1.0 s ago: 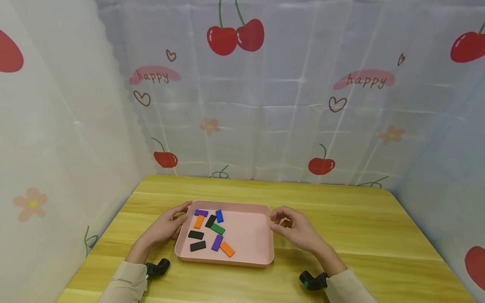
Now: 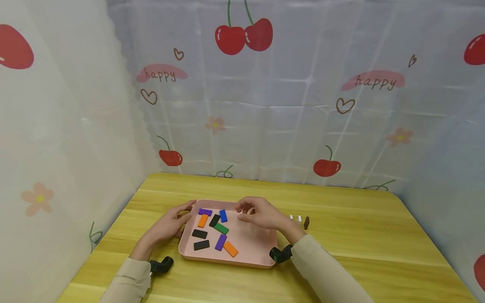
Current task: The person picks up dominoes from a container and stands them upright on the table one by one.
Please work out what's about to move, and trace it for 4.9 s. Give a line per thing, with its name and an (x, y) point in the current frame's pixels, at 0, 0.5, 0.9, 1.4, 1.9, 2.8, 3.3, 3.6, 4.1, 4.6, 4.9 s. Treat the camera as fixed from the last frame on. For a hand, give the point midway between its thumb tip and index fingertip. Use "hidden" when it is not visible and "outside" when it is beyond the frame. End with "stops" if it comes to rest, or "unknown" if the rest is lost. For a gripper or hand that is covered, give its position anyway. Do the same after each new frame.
orange domino: (231, 249) (231, 249) (231, 249) (233, 246) (235, 235) (230, 233) (231, 232) (232, 232) (233, 224) (242, 227) (255, 225)
right hand: (239, 214) (232, 231) (231, 236) (231, 235) (233, 231) (233, 233) (231, 235) (231, 234) (232, 225) (242, 231) (254, 229)

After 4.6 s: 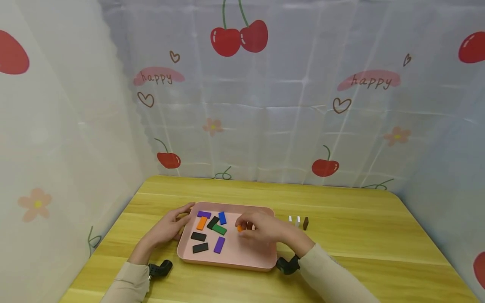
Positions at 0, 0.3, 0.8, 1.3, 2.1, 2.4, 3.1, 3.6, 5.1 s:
orange domino: (240, 228) (254, 226) (275, 227) (289, 227) (309, 231) (314, 229) (315, 224) (315, 224) hidden
right hand: (240, 232) (252, 230) (274, 231) (289, 229) (308, 232) (313, 229) (314, 224) (315, 224) (300, 216)

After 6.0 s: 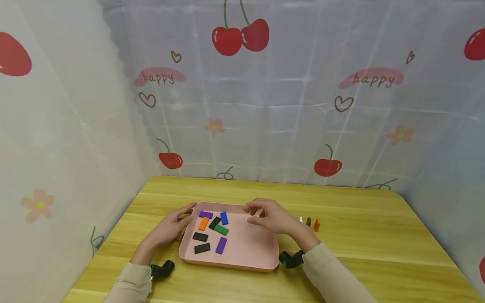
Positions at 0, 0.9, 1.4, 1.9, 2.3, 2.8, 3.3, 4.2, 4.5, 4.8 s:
blue domino: (224, 218) (225, 220) (229, 222) (232, 224) (232, 224) (230, 222) (235, 222) (253, 226) (265, 227) (275, 227)
right hand: (247, 216) (225, 222) (229, 222) (231, 226) (231, 227) (229, 221) (233, 221) (251, 226) (263, 226) (274, 226)

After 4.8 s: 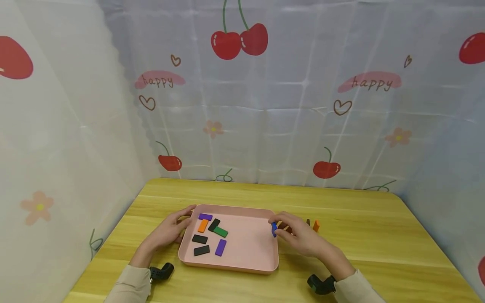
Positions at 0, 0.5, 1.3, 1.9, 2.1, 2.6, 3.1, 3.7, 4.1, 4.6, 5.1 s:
blue domino: (274, 229) (289, 235) (317, 237) (328, 233) (327, 231) (326, 227) stops
right hand: (273, 228) (288, 233) (317, 234) (328, 230) (328, 227) (326, 224) (327, 222) (319, 220) (291, 222) (260, 222) (239, 219)

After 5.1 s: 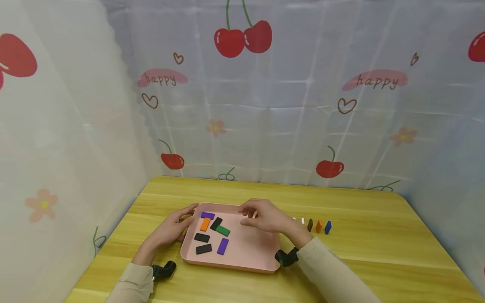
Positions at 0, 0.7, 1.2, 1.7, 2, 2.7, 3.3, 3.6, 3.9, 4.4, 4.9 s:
green domino: (223, 231) (223, 231) (220, 229) (220, 229) (220, 230) (232, 221) (246, 221) (258, 223) (271, 226) (287, 233) (297, 240)
right hand: (242, 219) (226, 226) (222, 231) (221, 232) (221, 233) (233, 225) (247, 225) (258, 226) (271, 231) (286, 237) (296, 243)

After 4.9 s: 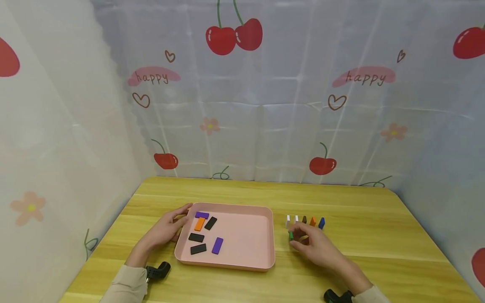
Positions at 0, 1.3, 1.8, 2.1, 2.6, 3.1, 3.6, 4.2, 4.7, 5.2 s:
green domino: (291, 236) (314, 237) (322, 237) (327, 234) (332, 225) (332, 220) stops
right hand: (291, 238) (313, 239) (321, 239) (327, 235) (332, 228) (332, 222) (333, 221) (318, 213) (267, 222) (240, 227)

